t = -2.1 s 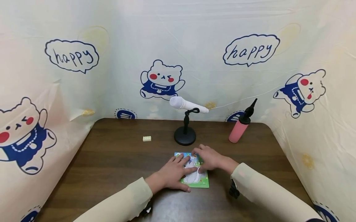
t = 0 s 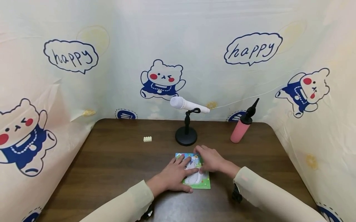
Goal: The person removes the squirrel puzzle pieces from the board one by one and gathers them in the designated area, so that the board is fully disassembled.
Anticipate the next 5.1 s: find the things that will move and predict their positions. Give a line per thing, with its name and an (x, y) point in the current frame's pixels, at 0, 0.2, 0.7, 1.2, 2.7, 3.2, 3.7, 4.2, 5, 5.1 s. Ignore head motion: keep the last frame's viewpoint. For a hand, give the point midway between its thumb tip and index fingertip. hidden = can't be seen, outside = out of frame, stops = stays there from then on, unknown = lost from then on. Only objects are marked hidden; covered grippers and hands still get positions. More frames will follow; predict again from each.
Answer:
right hand: (191, 163) (191, 164) (191, 162) (192, 160) (191, 159) (191, 161) (192, 161) (194, 157) (197, 156) (200, 155)

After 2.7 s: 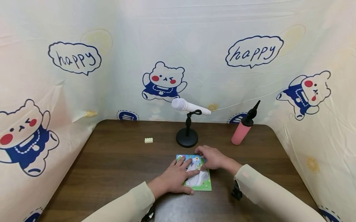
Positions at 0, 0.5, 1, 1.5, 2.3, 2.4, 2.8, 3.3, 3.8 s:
green and blue corner puzzle piece: (203, 160) (203, 160) (202, 160) (203, 160) (204, 159) (206, 159) (226, 157) (241, 160) (245, 159)
right hand: (192, 161) (192, 163) (193, 162) (195, 159) (198, 158) (201, 157) (220, 154) (236, 157) (241, 157)

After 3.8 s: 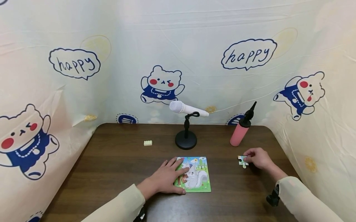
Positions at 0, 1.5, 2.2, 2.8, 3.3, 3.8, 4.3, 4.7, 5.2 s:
right hand: (240, 159) (196, 161) (189, 164) stops

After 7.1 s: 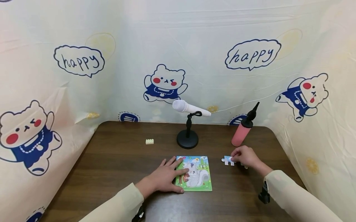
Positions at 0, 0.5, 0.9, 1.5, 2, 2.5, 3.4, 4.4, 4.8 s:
green tree corner puzzle piece: (184, 162) (184, 162) (184, 162) (184, 162) (184, 162) (182, 161) (183, 161) (214, 157) (214, 159)
right hand: (227, 159) (226, 159) (218, 154) (186, 161) (180, 163) (180, 161) (181, 159) (211, 155) (210, 157)

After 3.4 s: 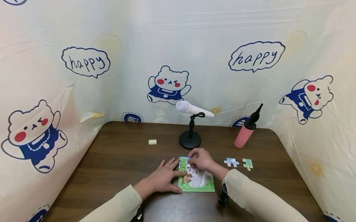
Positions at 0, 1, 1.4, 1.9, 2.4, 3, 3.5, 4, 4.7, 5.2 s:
green tree corner puzzle piece: (185, 162) (217, 159) (217, 161) (217, 161) hidden hidden (217, 159) stops
squirrel tail edge puzzle piece: (207, 175) (207, 175) (207, 175) (207, 175) (207, 175) (206, 173) (205, 171) (204, 170) (209, 169) (236, 176)
left hand: (180, 183) (178, 181) (178, 181) (179, 181) (188, 184) (193, 191) (193, 190) unknown
right hand: (184, 159) (214, 156) (213, 158) (212, 158) (199, 166) (197, 170) (196, 171) (195, 171) (203, 163) (230, 172)

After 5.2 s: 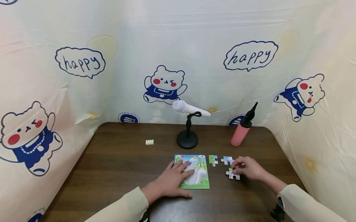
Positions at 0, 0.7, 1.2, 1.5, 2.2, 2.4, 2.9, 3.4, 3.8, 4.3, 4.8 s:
squirrel tail edge puzzle piece: (233, 174) (247, 177) stops
white squirrel face puzzle piece: (192, 169) (192, 169) (192, 169) (192, 169) (192, 169) (192, 169) (191, 171) (190, 171) (190, 170) (194, 169) (220, 169)
left hand: (188, 182) (176, 172) (177, 173) (178, 176) (181, 188) stops
right hand: (227, 170) (240, 174) (240, 175) (234, 170) (192, 165) (186, 166) (185, 167) (185, 167) (185, 166) (189, 162) (215, 163)

